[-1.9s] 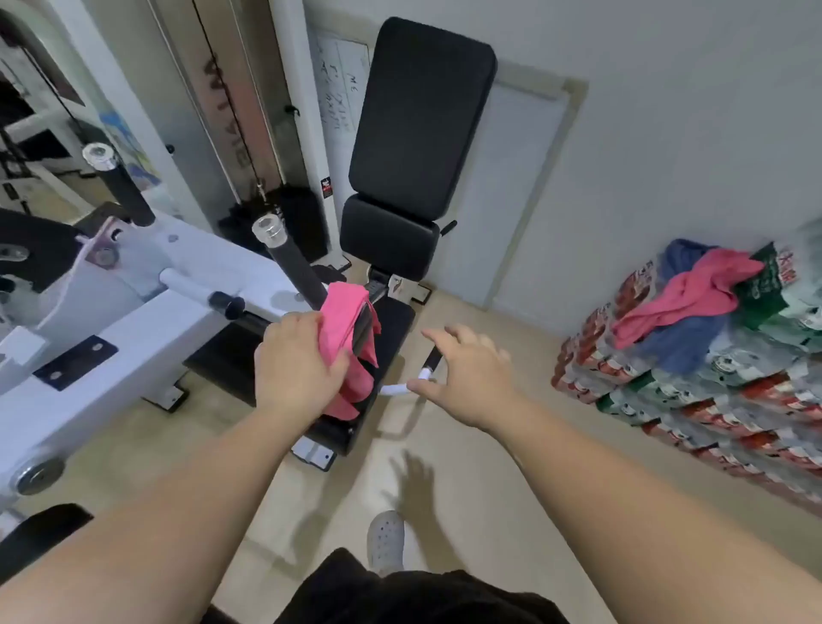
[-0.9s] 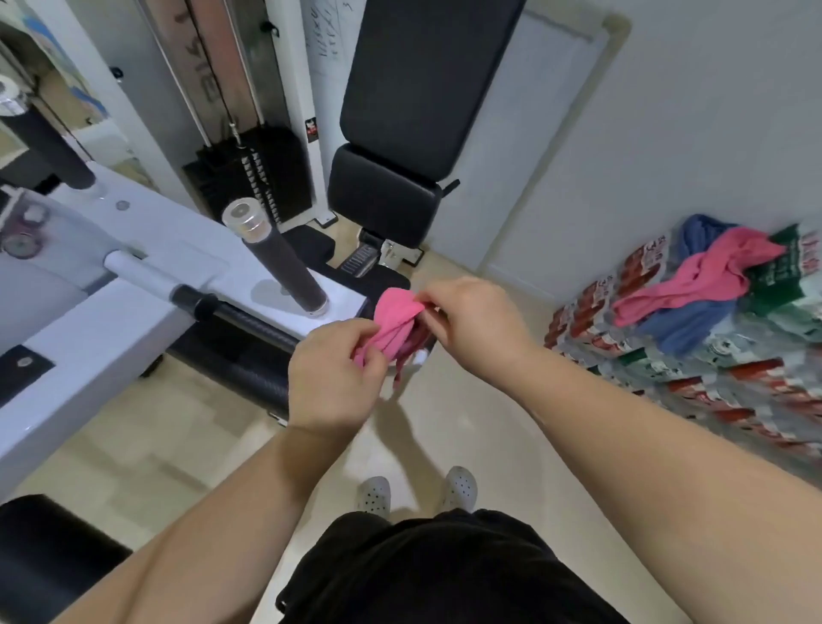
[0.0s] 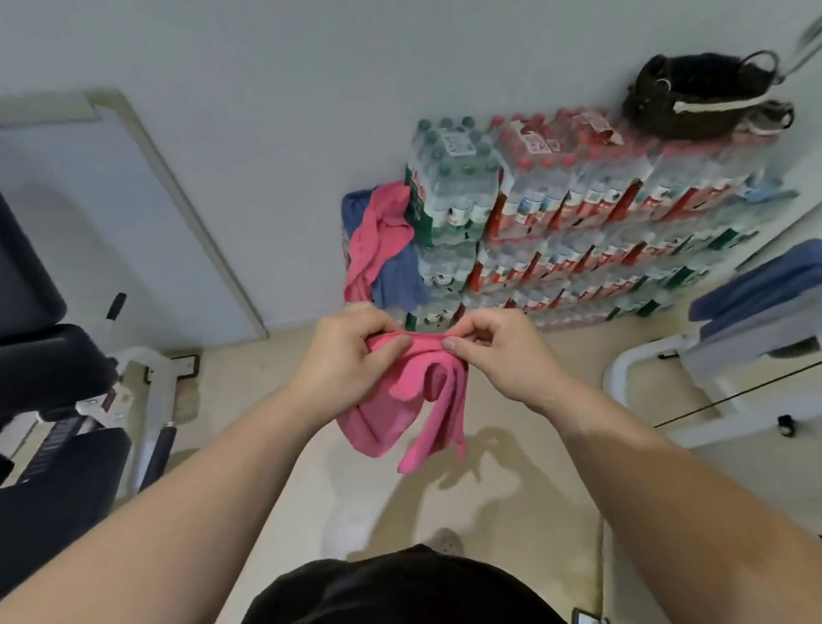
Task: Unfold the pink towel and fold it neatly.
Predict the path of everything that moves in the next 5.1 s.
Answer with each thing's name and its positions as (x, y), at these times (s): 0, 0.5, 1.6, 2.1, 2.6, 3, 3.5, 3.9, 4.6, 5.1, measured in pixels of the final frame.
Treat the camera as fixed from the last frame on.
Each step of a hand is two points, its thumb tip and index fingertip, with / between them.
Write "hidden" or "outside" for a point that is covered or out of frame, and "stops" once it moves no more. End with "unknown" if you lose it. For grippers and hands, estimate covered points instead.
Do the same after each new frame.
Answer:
pink towel: (411, 389) (542, 274) (565, 150) (554, 145) (538, 146) (541, 148) (546, 143) (547, 140) (543, 116) (530, 106)
left hand: (404, 342)/(402, 341) (529, 222)/(530, 227) (510, 121)/(509, 130) (502, 106)/(500, 115) (492, 110)/(488, 112) (499, 117)/(483, 109) (495, 154)/(476, 152) (468, 128)/(470, 138) (463, 133)/(444, 138) (445, 115)/(440, 117)
right hand: (444, 344)/(444, 344) (564, 259)/(555, 253) (634, 134)/(634, 132) (613, 108)/(608, 118) (597, 96)/(599, 95) (567, 121)/(581, 110) (560, 120)/(565, 108) (562, 120)/(566, 106) (472, 128)/(477, 132) (455, 101)/(448, 106)

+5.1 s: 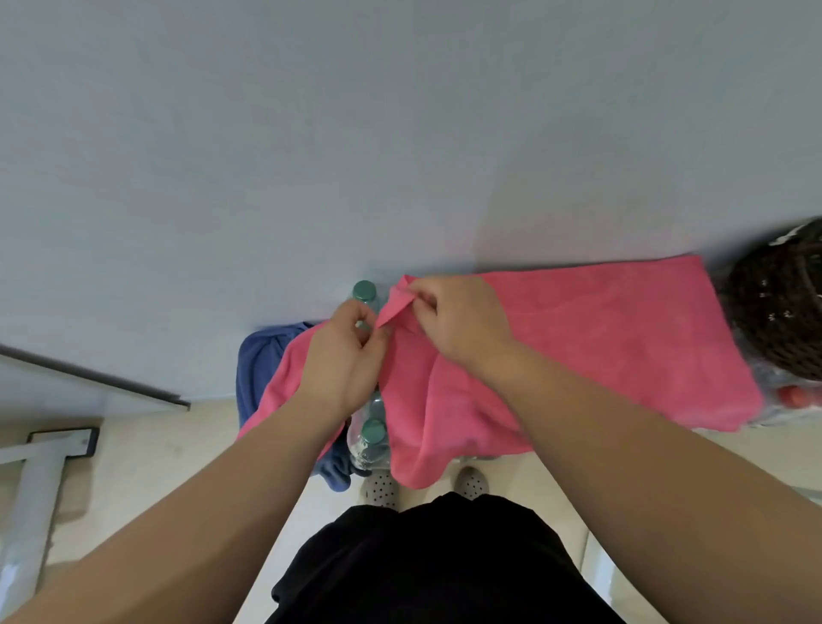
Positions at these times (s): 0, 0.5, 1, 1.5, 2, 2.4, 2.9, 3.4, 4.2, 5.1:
pink towel: (559, 354) (543, 352) (540, 355) (595, 349) (629, 352) (616, 351) (627, 344) (630, 360) (615, 360) (560, 366)
left hand: (388, 327)/(378, 331) (350, 339)/(353, 358) (360, 429)/(348, 433) (456, 408)/(439, 397) (600, 400)/(614, 394) (624, 400)/(635, 396) (706, 381)/(696, 378) (553, 388)/(535, 395) (553, 400)/(536, 401) (476, 411)/(475, 431)
right hand: (412, 297)/(403, 292) (399, 292)/(392, 259) (370, 296)/(377, 298) (463, 264)/(455, 258) (597, 261)/(593, 253) (596, 308)/(582, 268) (645, 291)/(646, 271) (573, 271)/(570, 271) (541, 298)/(547, 284) (494, 255)/(482, 258)

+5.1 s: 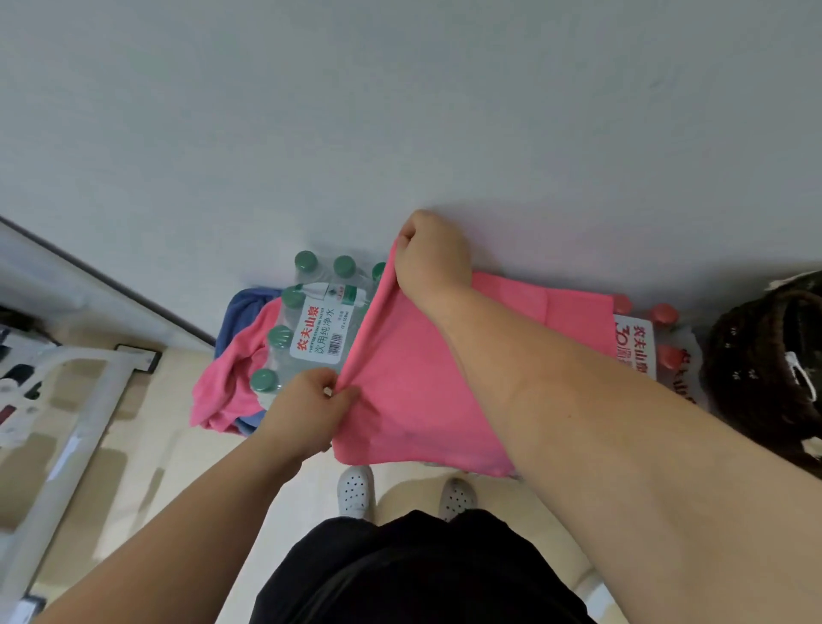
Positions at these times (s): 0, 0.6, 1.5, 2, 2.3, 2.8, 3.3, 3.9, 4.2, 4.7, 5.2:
pink towel: (456, 367) (366, 345) (378, 336) (378, 339) (390, 329) (407, 344) (416, 345) (414, 352) (408, 351) (409, 360) (407, 362)
left hand: (353, 387)/(345, 404) (266, 361)/(249, 369) (441, 380)/(409, 392) (408, 405)/(398, 404) (417, 390)/(408, 389) (499, 419)/(491, 418) (516, 421)/(512, 423) (368, 326)/(357, 295) (343, 309)/(333, 314) (345, 253)/(355, 247) (353, 259)/(340, 261)
right hand: (414, 243)/(402, 244) (299, 248)/(297, 239) (451, 306)/(444, 290) (449, 304)/(443, 274) (469, 264)/(459, 249) (512, 316)/(503, 284) (516, 321)/(512, 289) (464, 324)/(474, 296) (461, 322)/(479, 294) (483, 302)/(480, 288) (482, 291)/(476, 283)

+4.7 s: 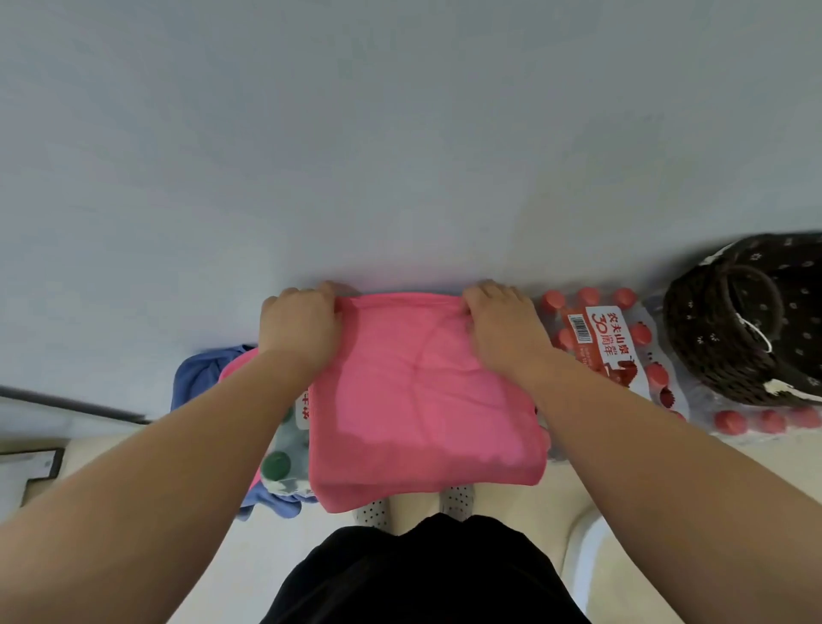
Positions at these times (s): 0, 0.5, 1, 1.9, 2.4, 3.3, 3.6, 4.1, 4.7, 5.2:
pink towel: (421, 396) (420, 399) (424, 395) (423, 390) (421, 400) (414, 402) (413, 403) (412, 403) (398, 394) (469, 391)
left hand: (329, 302)/(334, 291) (337, 305)/(321, 310) (304, 311)/(316, 314) (303, 374)/(301, 376) (318, 455)/(313, 453) (357, 371)/(341, 341) (356, 372)/(332, 330) (326, 369)/(318, 376) (313, 369)/(314, 369) (442, 337)/(451, 325)
right hand: (478, 321)/(470, 308) (474, 311)/(466, 303) (488, 296)/(483, 293) (519, 340)/(517, 332) (537, 407)/(525, 403) (427, 380)/(435, 328) (446, 379)/(475, 323) (389, 410)/(405, 343) (362, 397)/(395, 333) (522, 351)/(503, 319)

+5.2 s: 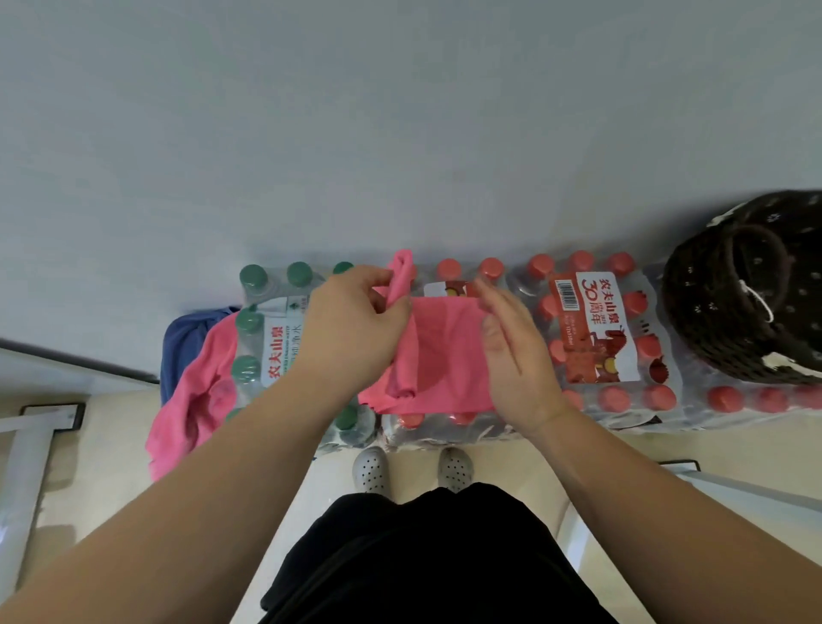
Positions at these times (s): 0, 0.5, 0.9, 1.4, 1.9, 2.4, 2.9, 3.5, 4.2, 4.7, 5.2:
pink towel: (430, 354) (444, 346) (452, 353) (458, 350) (439, 359) (466, 365) (461, 356) (459, 315) (463, 337) stops
left hand: (403, 296)/(412, 284) (477, 330)/(481, 320) (483, 351)/(432, 295) (502, 372)/(432, 289) (436, 368)/(367, 336) (440, 353)/(421, 335) (459, 380)/(437, 288) (432, 301)/(432, 287) (484, 384)/(445, 314) (463, 355)/(446, 296) (464, 345)/(438, 291)
right hand: (485, 312)/(475, 280) (491, 333)/(482, 297) (483, 354)/(484, 314) (473, 377)/(463, 298) (441, 347)/(415, 325) (503, 374)/(495, 333) (479, 365)/(482, 290) (472, 316)/(476, 268) (468, 421)/(478, 314) (461, 352)/(465, 287) (474, 324)/(457, 287)

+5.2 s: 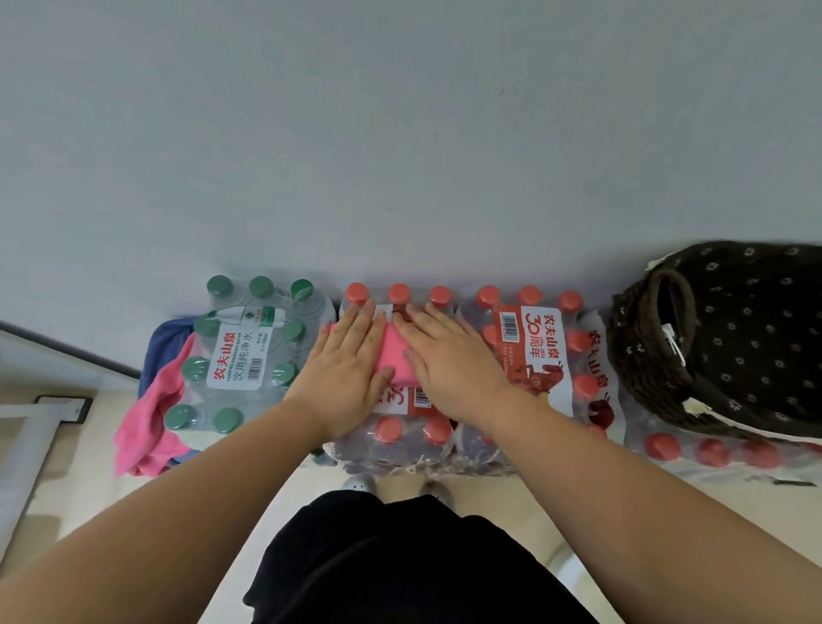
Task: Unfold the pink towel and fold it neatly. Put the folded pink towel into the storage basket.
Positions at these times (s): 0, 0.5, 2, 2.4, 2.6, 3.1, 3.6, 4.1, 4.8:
pink towel: (392, 352) (391, 360) (791, 335) (696, 341) (722, 338) (700, 338) (690, 342) (706, 338) (706, 338)
left hand: (391, 364)/(379, 312) (384, 364)/(378, 334) (755, 336)/(744, 284) (725, 357)/(698, 320) (709, 361)/(691, 319) (686, 365)/(683, 319) (681, 361)/(684, 311) (664, 334)/(643, 269) (263, 388)/(258, 334)
right hand: (405, 344)/(396, 309) (407, 363)/(420, 312) (783, 289)/(789, 260) (679, 306)/(696, 283) (704, 323)/(731, 264) (701, 358)/(700, 289) (673, 375)/(665, 308) (749, 276)/(732, 255) (307, 381)/(322, 325)

